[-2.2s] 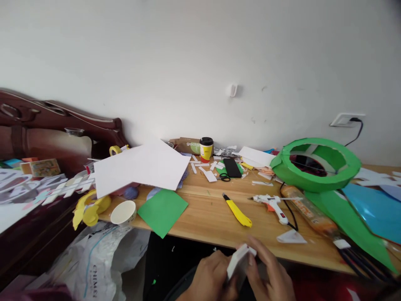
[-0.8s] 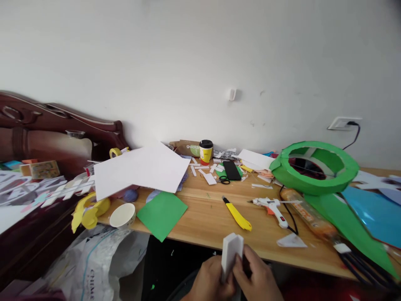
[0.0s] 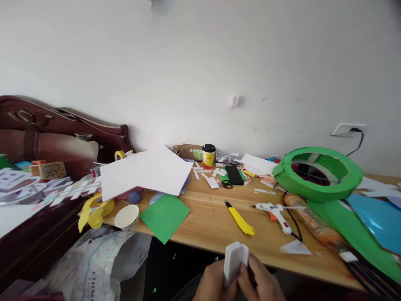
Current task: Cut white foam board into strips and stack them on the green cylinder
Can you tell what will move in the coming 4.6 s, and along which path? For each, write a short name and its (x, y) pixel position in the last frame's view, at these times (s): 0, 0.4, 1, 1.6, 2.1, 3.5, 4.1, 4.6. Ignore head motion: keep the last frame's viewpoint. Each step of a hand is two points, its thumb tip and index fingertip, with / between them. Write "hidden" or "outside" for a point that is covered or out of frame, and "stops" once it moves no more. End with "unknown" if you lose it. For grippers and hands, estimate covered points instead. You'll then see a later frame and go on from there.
white foam board strips: (236, 260) (236, 262) (235, 261) (214, 243) (211, 212) (213, 208) stops
yellow utility knife: (239, 219) (239, 219) (239, 219) (236, 215) (238, 220) (231, 217) (232, 214) (229, 217)
left hand: (245, 280)/(241, 285) (242, 280)/(241, 285) (242, 278)/(241, 283) (215, 227)/(216, 231) (218, 214)/(211, 211) (212, 202)/(213, 199) (211, 203)/(212, 204) (211, 203)/(213, 203)
right hand: (241, 267)/(240, 271) (240, 267)/(238, 269) (243, 264)/(239, 265) (237, 225)/(238, 217) (231, 223)/(232, 214) (226, 223)/(228, 211) (227, 221)/(231, 211) (225, 226)/(229, 216)

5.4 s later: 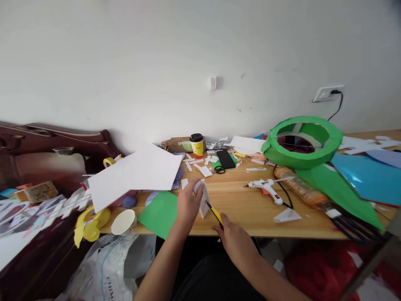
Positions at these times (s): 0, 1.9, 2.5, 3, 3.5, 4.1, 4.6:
white foam board strips: (202, 198) (197, 219) (200, 209) (199, 212) (208, 206) (206, 207) (210, 214)
white foam board strip: (184, 185) (184, 185) (188, 208) hidden hidden hidden hidden
yellow utility knife: (216, 215) (217, 187) stops
left hand: (202, 186)/(203, 180) (183, 199)/(184, 200) (196, 185)/(195, 183) (194, 183)/(195, 182) (198, 190)/(199, 191) (209, 210)/(205, 193) (219, 220)/(215, 199)
right hand: (219, 227)/(221, 219) (269, 265)/(265, 250) (208, 224)/(204, 213) (197, 225)/(202, 211) (219, 225)/(212, 213) (216, 222)/(213, 205) (213, 210)/(202, 199)

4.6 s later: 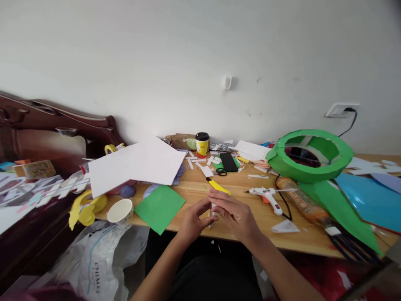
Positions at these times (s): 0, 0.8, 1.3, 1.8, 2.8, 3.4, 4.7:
white foam board strips: (211, 213) (218, 209) (214, 249) (214, 248) (207, 256) (216, 218) (211, 209)
left hand: (219, 220)/(217, 199) (210, 226)/(208, 210) (194, 261)/(192, 243) (195, 273)/(193, 250) (196, 275)/(195, 247) (198, 225)/(198, 209) (198, 215)/(199, 203)
right hand: (215, 209)/(207, 197) (227, 215)/(225, 197) (239, 250)/(235, 231) (234, 263)/(227, 238) (223, 272)/(215, 242) (227, 227)/(226, 213) (286, 152)/(294, 150)

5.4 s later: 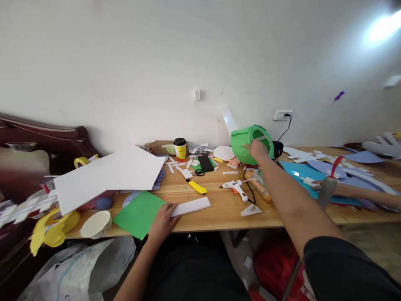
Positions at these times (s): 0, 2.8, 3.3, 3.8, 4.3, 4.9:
green cylinder with white strip attached: (253, 145) (161, 201) (164, 203) (229, 183) (267, 156) (277, 161)
right hand: (244, 145)/(252, 145) (156, 257)/(159, 239) (159, 255)/(157, 238) (259, 183)/(249, 170) (253, 145)/(255, 147) (262, 150)/(263, 149)

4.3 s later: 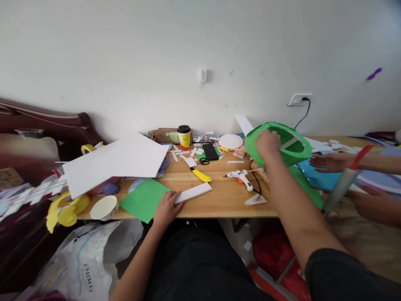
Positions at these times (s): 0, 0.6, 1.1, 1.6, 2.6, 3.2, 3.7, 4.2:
white foam board strips: (193, 192) (193, 193) (193, 193) (193, 197) (194, 198) stops
green cylinder with white strip attached: (278, 145) (288, 151) (284, 153) stops
right hand: (264, 133)/(265, 135) (272, 138)/(274, 138) (224, 184)/(221, 179) (208, 199)/(204, 199) (210, 198)/(206, 193) (210, 199)/(206, 194) (209, 200)/(206, 194) (206, 204)/(205, 192)

